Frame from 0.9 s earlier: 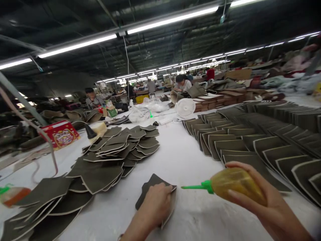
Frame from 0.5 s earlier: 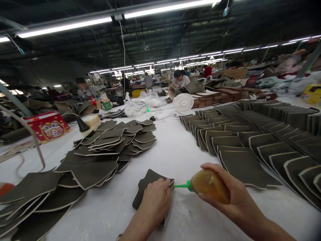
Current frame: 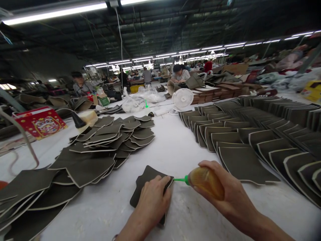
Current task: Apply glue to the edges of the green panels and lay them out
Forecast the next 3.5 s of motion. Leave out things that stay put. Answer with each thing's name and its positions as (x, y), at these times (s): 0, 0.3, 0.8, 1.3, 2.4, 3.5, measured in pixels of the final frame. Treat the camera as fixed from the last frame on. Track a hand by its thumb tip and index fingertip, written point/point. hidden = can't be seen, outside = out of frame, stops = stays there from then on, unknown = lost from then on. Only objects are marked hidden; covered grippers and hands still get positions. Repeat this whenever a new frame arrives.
glue squeeze bottle with green nozzle: (205, 182) (205, 180) (208, 180) (207, 194) (209, 201) (208, 196)
right hand: (199, 186)/(200, 168) (199, 182)/(201, 166) (200, 182)/(204, 167) (201, 193)/(202, 175) (204, 208)/(204, 186) (206, 206)/(204, 184)

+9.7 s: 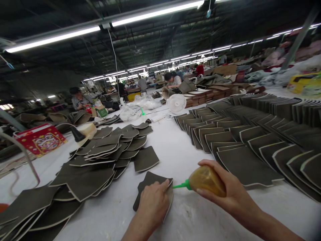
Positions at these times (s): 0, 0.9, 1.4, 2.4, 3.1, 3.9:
glue squeeze bottle with green nozzle: (205, 181) (201, 177) (202, 177) (203, 202) (203, 209) (202, 176)
right hand: (199, 186)/(201, 165) (194, 180)/(197, 164) (196, 181)/(199, 167) (197, 204)/(197, 184) (199, 214)/(198, 191) (198, 181)/(201, 166)

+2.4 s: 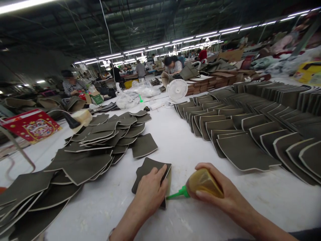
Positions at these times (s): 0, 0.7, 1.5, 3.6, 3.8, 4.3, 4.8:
glue squeeze bottle with green nozzle: (202, 185) (202, 192) (203, 162) hidden hidden hidden hidden
dark green panel: (151, 179) (150, 179) (150, 178) (253, 157) (249, 153) stops
dark green panel: (144, 145) (144, 145) (144, 145) (144, 145) (144, 145) (146, 144) (154, 166)
left hand: (164, 178)/(166, 165) (164, 177)/(166, 165) (164, 177)/(167, 166) (273, 169)/(278, 177) (273, 167)/(302, 193) (153, 151)/(145, 144) (163, 181)/(160, 171)
right hand: (197, 188)/(197, 169) (198, 197)/(197, 176) (198, 166)/(202, 152) unknown

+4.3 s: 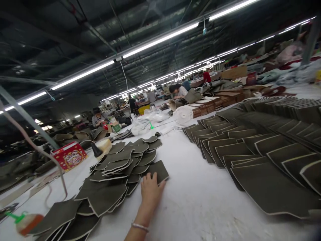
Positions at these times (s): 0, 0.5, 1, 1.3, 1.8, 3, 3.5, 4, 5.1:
glue squeeze bottle with green nozzle: hidden hidden (232, 195) (228, 192) (209, 194) (202, 194) (203, 204) (205, 218) (206, 196)
dark green panel: (157, 173) (167, 200) (166, 201) (165, 201) (162, 208) stops
left hand: (163, 182)/(156, 174) (175, 218)/(172, 206) (178, 214)/(177, 204) (178, 210)/(178, 204) (170, 208)/(178, 193) (171, 209)/(177, 193) stops

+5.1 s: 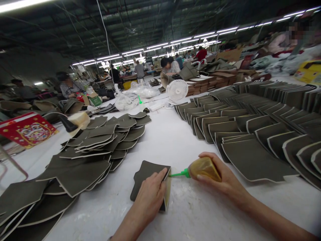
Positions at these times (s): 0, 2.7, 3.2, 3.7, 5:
glue squeeze bottle with green nozzle: (203, 170) hidden hidden (246, 177) (200, 174)
dark green panel: (150, 181) (262, 165) stops
dark green panel: (134, 134) (134, 134) (137, 132) (155, 182) (147, 184)

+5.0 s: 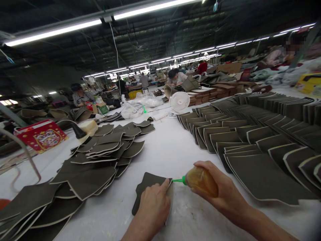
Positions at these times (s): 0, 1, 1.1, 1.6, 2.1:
glue squeeze bottle with green nozzle: (200, 181) (203, 181) (203, 182) (206, 195) (208, 209)
right hand: (195, 186)/(195, 168) (196, 185)/(199, 169) (198, 186)/(199, 170) (201, 201)/(200, 181) (205, 214)/(202, 188)

